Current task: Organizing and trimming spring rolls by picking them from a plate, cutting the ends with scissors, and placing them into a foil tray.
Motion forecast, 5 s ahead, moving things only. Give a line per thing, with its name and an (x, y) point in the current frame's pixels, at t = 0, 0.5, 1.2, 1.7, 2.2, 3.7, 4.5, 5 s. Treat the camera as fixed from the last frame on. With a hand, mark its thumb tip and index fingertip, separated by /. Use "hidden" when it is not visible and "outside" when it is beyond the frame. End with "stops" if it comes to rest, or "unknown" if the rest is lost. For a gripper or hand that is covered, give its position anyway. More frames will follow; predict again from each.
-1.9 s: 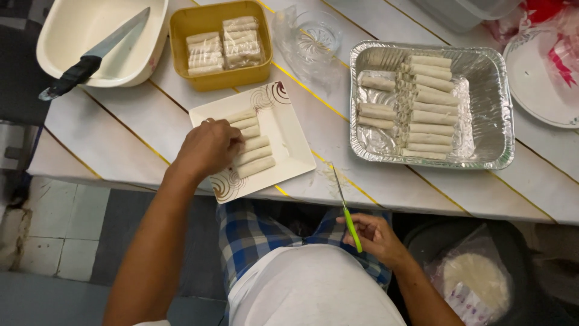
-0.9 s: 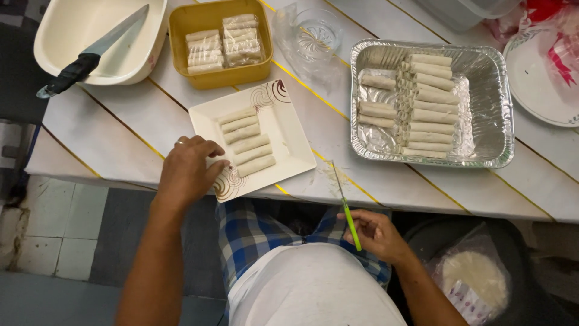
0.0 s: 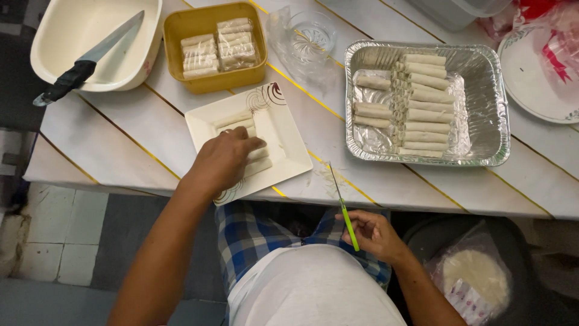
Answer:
green-handled scissors: (344, 212) (344, 214) (345, 213) (345, 213) (345, 213) (336, 209) (348, 198) (350, 197)
uncooked spring roll: (254, 155) (254, 155) (258, 154) (255, 154) (230, 148) (247, 173) (255, 181) (249, 165)
left hand: (244, 160)/(260, 147) (243, 147)/(260, 137) (248, 160)/(270, 149) (250, 159)/(261, 153) (231, 154)/(243, 139) (260, 175)/(240, 158) (259, 170)/(249, 160) (259, 168)/(250, 152)
right hand: (344, 237)/(337, 218) (345, 237)/(339, 219) (347, 238)/(339, 219) (347, 238)/(340, 219) (346, 238)/(338, 219) (334, 236)/(328, 217) (348, 226)/(345, 204) (348, 225)/(347, 202)

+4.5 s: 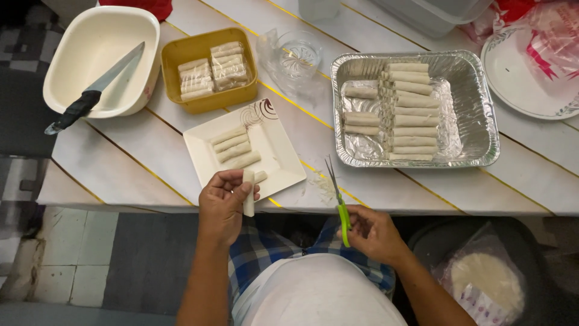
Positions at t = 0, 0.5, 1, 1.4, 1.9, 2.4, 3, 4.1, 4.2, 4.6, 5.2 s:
green-handled scissors: (341, 205) (344, 204) (344, 205) (342, 208) (342, 212) (340, 213) (338, 216) (329, 220) (329, 220) (329, 220) (334, 220)
uncooked spring roll: (248, 193) (241, 178) (226, 162) (247, 158) (246, 155) (247, 156) (250, 155) (296, 192) (296, 193) (298, 194) (304, 192)
left hand: (250, 183)/(242, 173) (250, 180)/(242, 166) (233, 165)/(231, 151) (250, 162)/(251, 152) (248, 161)/(247, 149) (248, 163)/(247, 150) (251, 162)/(252, 148) (309, 199)/(305, 186) (309, 200)/(305, 187) (313, 201)/(310, 189) (316, 196)/(315, 186)
right hand: (342, 233)/(338, 211) (342, 232)/(341, 210) (341, 232)/(341, 209) (340, 235)/(339, 211) (340, 238)/(340, 215) (336, 240)/(338, 216) (336, 243)/(336, 220) (333, 254)/(330, 226) (333, 253)/(330, 227) stops

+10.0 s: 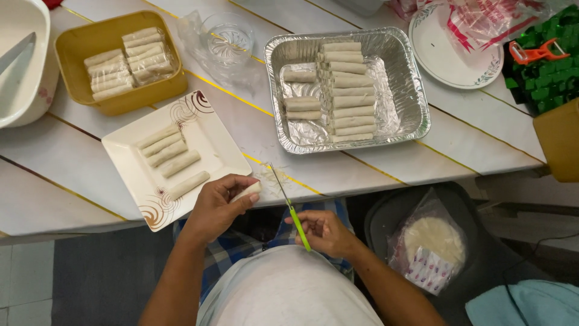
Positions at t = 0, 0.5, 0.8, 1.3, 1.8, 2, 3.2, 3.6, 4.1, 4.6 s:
green-handled scissors: (292, 211) (289, 213) (288, 213) (285, 219) stops
left hand: (260, 198)/(258, 184) (249, 190)/(253, 182) (248, 189)/(256, 183) (255, 192)/(258, 186) (259, 190)/(262, 182) (259, 191)/(262, 184) (258, 191)/(263, 188) (258, 192)/(264, 190) (258, 191)/(264, 188) (261, 200)/(262, 189)
right hand: (296, 239)/(288, 222) (293, 243)/(285, 223) (294, 240)/(283, 226) (290, 249)/(278, 232) (289, 252)/(279, 232) (289, 253)/(279, 231) (285, 249)/(278, 229) (289, 247)/(282, 230) stops

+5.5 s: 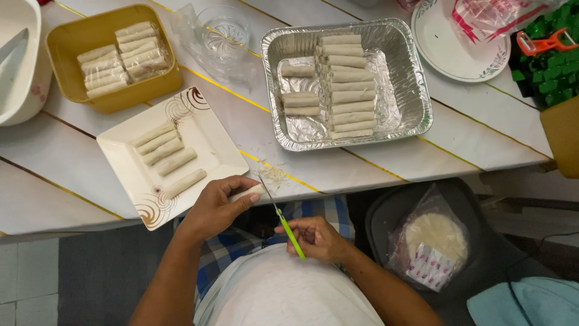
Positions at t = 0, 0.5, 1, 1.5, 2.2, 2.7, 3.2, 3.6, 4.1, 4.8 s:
uncooked spring roll: (247, 193) (248, 193) (248, 192) (236, 180) (172, 159) (175, 157) (171, 157) (171, 159) (168, 146) (213, 176)
left hand: (259, 194)/(261, 186) (259, 195)/(261, 188) (257, 196)/(260, 192) (236, 182)/(240, 169) (173, 166)/(172, 156) (176, 159)/(176, 149) (173, 158)/(173, 148) (173, 161)/(173, 150) (171, 145)/(170, 129) (208, 174)/(210, 158)
right hand: (290, 246)/(277, 231) (290, 244)/(276, 229) (288, 245)/(278, 228) (290, 240)/(282, 222) (290, 240)/(281, 221) (286, 241)/(278, 223) (285, 242)/(277, 225) (283, 243)/(275, 226) (286, 242)/(278, 225) (291, 235)/(280, 216)

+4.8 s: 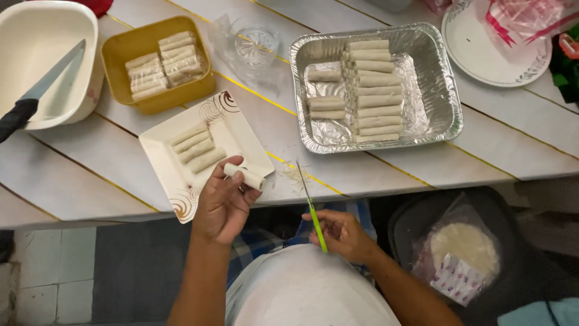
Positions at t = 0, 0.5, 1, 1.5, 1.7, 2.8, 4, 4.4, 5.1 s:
green-handled scissors: (312, 210) (306, 212) (301, 215) (299, 214) (300, 214) (306, 215) (307, 219) stops
uncooked spring roll: (243, 176) (259, 180) (265, 182) (265, 185) (266, 185) (269, 186) (272, 190) stops
left hand: (239, 174)/(241, 158) (256, 183)/(250, 174) (265, 185)/(259, 175) (266, 187)/(260, 179) (266, 187)/(261, 179) (266, 186)/(267, 181) (269, 186)/(274, 185) (267, 186)/(272, 187) (267, 178)/(266, 193)
right hand: (315, 237)/(305, 218) (307, 247)/(299, 219) (303, 250)/(296, 225) (303, 247)/(297, 226) (304, 248)/(298, 225) (311, 243)/(298, 226) (308, 251)/(298, 227) (314, 240)/(302, 226) (315, 248)/(302, 227)

